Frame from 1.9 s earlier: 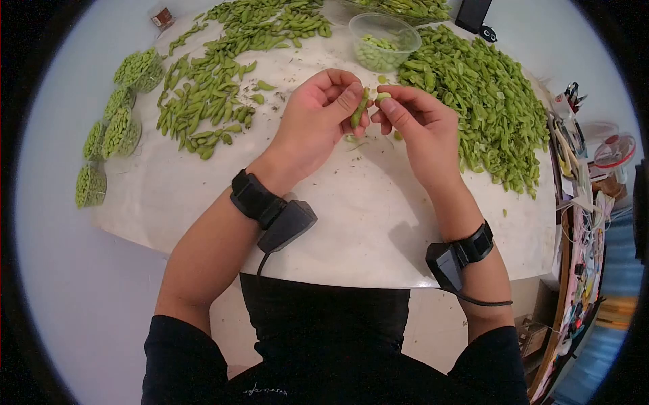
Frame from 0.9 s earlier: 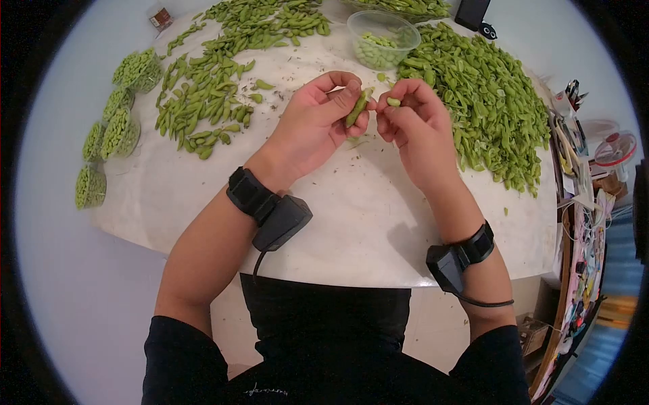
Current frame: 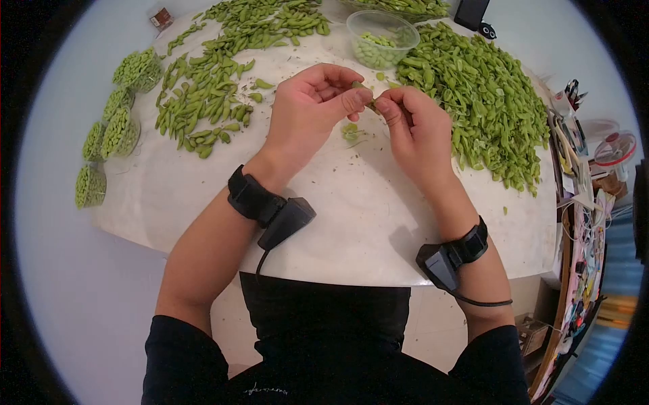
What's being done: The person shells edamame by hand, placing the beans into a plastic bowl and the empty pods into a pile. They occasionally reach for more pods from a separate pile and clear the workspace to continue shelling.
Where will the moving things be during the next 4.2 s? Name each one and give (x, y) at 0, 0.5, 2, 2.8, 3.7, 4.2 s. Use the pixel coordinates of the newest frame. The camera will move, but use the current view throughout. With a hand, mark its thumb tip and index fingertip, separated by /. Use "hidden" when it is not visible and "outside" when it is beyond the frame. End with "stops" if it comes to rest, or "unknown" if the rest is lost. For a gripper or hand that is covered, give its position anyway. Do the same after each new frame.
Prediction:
left hand: (362, 91)/(360, 83) (365, 100)/(357, 75) (363, 108)/(378, 91) (358, 109)/(369, 107) (359, 105)/(362, 98) (363, 101)/(365, 88)
right hand: (381, 102)/(383, 103) (382, 100)/(384, 103) (402, 86)/(404, 89) (370, 110)/(379, 104) (366, 103)/(361, 101) (386, 99)/(377, 102)

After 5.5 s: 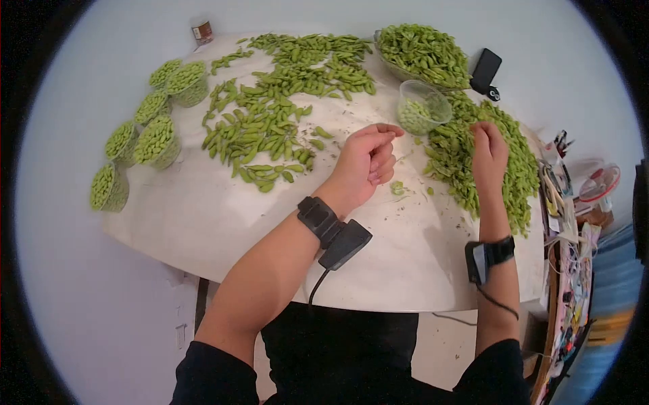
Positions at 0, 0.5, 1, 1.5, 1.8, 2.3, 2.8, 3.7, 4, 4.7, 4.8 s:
green edamame pod: hidden hidden hidden hidden hidden (398, 147) (425, 166) (430, 192) (432, 202) (427, 166) (429, 174)
left hand: (389, 134)/(401, 134) (249, 101)/(248, 96) (228, 123)/(228, 117) (285, 147)/(270, 142) (284, 143)/(271, 141) (383, 136)/(390, 138) (410, 165)/(415, 165) (430, 166)/(417, 186) (444, 193)/(427, 213) (429, 173)/(429, 164) (430, 183)/(430, 173)
right hand: (479, 128)/(474, 122) (486, 153)/(483, 137) (486, 154)/(483, 138) (476, 159)/(473, 146) (475, 159)/(473, 146) (429, 180)/(433, 164) (435, 175)/(434, 181) (437, 184)/(431, 196) (464, 162)/(455, 177) (444, 173)/(445, 169) (441, 178)/(445, 171)

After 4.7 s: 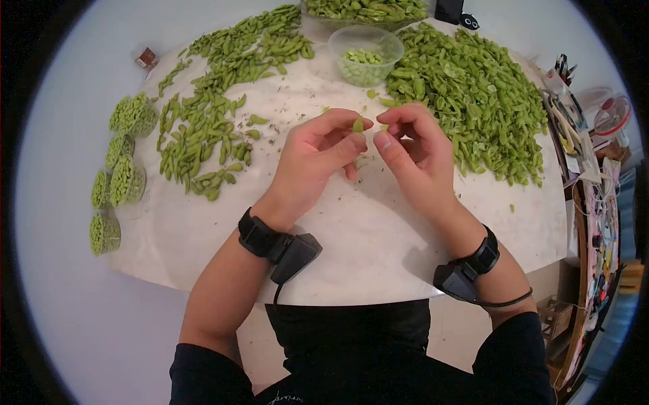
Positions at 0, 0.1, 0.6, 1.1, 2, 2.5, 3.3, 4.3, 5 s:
green edamame pod: (358, 127) (361, 137) (371, 148) (328, 110) (341, 142) (340, 147) (346, 153) (351, 146) (358, 145)
left hand: (360, 137)/(364, 122) (367, 148)/(370, 134) (369, 152)/(373, 145) (320, 107)/(331, 104) (355, 141)/(381, 141) (349, 148)/(366, 153) (365, 171)/(371, 146) (353, 157)/(364, 111) (357, 163)/(366, 121)
right hand: (380, 131)/(383, 124) (376, 139)/(381, 128) (379, 143)/(385, 139) (407, 122)/(407, 114) (354, 163)/(351, 182) (349, 169)/(351, 194) (371, 172)/(350, 180) (351, 160)/(359, 143) (362, 144)/(361, 158)

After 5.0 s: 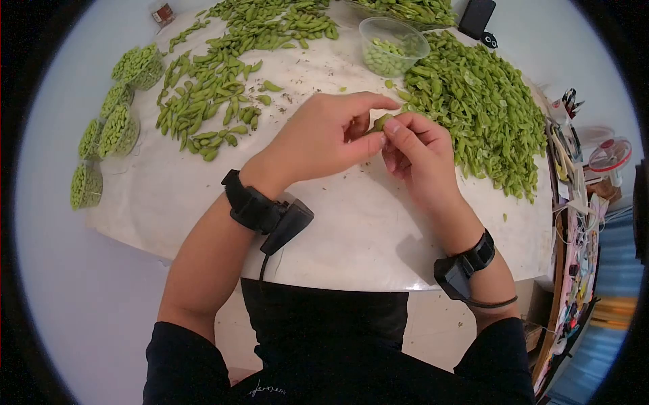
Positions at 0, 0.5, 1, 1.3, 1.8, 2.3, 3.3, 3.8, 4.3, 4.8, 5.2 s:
green edamame pod: (380, 124) (378, 124) (380, 122) (383, 119) (393, 121) (379, 126) (414, 94) hidden hidden hidden hidden
green edamame pod: hidden hidden hidden hidden hidden hidden hidden hidden hidden (314, 72) (356, 95)
left hand: (377, 141)/(392, 103) (377, 122)/(386, 118) (379, 122)/(386, 115) (380, 109)/(387, 112) (379, 113)/(378, 113) (379, 106)/(378, 101) (366, 91)/(367, 84) (236, 35)/(241, 18) (227, 84)/(224, 77) (310, 85)/(301, 73) (409, 122)/(409, 115)
right hand: (387, 123)/(381, 137) (390, 124)/(386, 136) (385, 117)/(382, 127) (388, 119)/(379, 125) (393, 126)/(399, 115) (378, 135)/(386, 127) (436, 92)/(405, 103) (421, 101)/(412, 111) (428, 101)/(416, 96) (403, 114)/(400, 110) (419, 107)/(426, 120)

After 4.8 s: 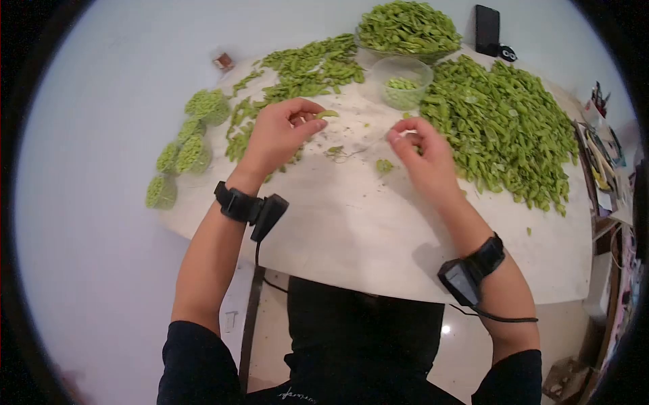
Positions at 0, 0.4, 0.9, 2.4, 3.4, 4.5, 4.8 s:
green edamame pod: (326, 114) (358, 128) (398, 147) (387, 136) (384, 160) (387, 140) (388, 141)
left hand: (323, 124)/(318, 116) (400, 143)/(402, 137) (392, 153)/(394, 151) (391, 143)/(394, 132) (391, 168)/(374, 165) (385, 153)/(379, 148) (382, 139)/(379, 139)
right hand: (390, 137)/(394, 135) (404, 129)/(417, 140) (401, 134)/(408, 155) (402, 126)/(396, 147) (388, 142)/(392, 160) (393, 145)/(393, 147) (391, 144)/(394, 137)

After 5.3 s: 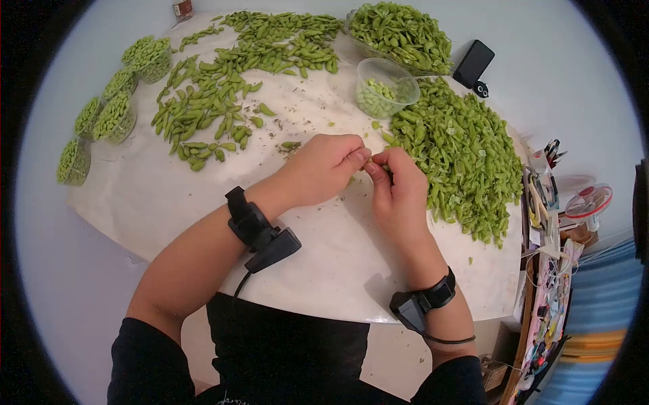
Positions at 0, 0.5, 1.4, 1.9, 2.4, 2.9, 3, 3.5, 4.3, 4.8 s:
green edamame pod: (369, 160) (356, 178) (355, 128) (368, 148) (372, 150) (375, 152) (376, 152) (371, 148) (374, 160) (375, 163)
left hand: (364, 155)/(354, 162) (364, 171)/(342, 182) (351, 129)/(357, 124) (365, 151)/(374, 140) (368, 151)/(375, 149) (370, 158)/(380, 143) (372, 157)/(381, 141) (366, 153)/(374, 142) (366, 164)/(375, 157) (362, 162)/(372, 159)
right hand: (371, 167)/(375, 164) (362, 184)/(370, 181) (440, 148)/(436, 135) (380, 164)/(382, 151) (380, 163)/(384, 156) (389, 157)/(386, 156) (393, 156)/(390, 155) (403, 154)/(404, 148) (377, 169)/(381, 167) (378, 169)/(380, 165)

